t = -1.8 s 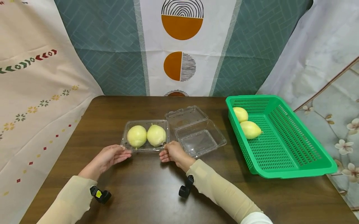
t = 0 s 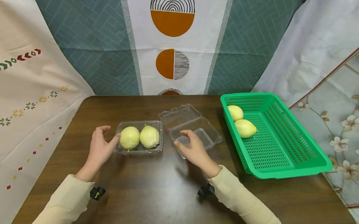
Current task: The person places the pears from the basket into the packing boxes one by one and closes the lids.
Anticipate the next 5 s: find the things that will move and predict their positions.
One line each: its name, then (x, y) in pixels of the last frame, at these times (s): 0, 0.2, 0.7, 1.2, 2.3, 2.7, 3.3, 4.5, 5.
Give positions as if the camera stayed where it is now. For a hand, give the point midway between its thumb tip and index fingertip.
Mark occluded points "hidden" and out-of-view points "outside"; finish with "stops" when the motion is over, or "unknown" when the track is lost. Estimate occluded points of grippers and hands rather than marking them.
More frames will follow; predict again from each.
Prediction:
left hand: (111, 131) (116, 130) (131, 129) (149, 127) (173, 138) (178, 143) (178, 140) stops
right hand: (176, 138) (181, 137) (193, 137) (205, 137) (213, 137) (212, 140) (210, 142) (206, 145) (207, 139)

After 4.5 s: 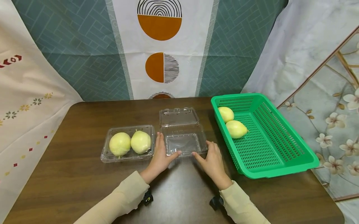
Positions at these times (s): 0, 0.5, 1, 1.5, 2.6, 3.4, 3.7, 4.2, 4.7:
right hand: (198, 148) (199, 142) (205, 130) (211, 120) (232, 105) (234, 115) (234, 119) (231, 127) (232, 128)

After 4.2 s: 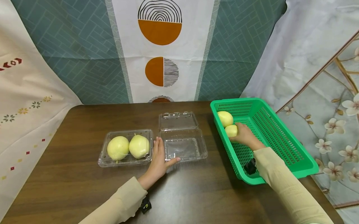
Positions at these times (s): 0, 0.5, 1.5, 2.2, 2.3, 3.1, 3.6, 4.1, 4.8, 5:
yellow pear: (232, 132) (232, 132) (231, 132) (232, 131) (232, 130) (233, 125) (232, 122) (227, 119) (215, 122) (210, 124)
right hand: (230, 131) (231, 132) (230, 135) (233, 131) (233, 130) (236, 125) (234, 121) (229, 117) (217, 120) (212, 121)

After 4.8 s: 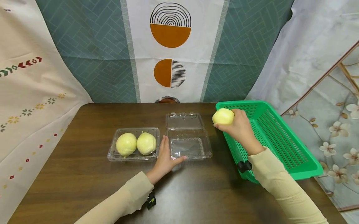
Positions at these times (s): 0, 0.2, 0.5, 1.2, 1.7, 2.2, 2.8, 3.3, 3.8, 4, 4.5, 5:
yellow pear: (223, 118) (218, 119) (212, 121) (200, 125) (191, 129) (184, 134) (180, 139) stops
right hand: (223, 119) (218, 120) (210, 123) (198, 126) (189, 130) (183, 135) (178, 140) stops

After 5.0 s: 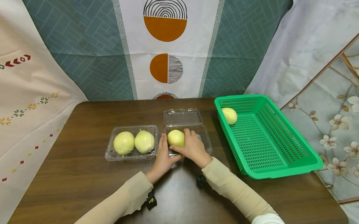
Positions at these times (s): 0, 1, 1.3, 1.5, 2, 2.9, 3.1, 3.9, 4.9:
right hand: (176, 140) (184, 122) (188, 114) (193, 109) (208, 97) (219, 94) (222, 94) (229, 103) (230, 110)

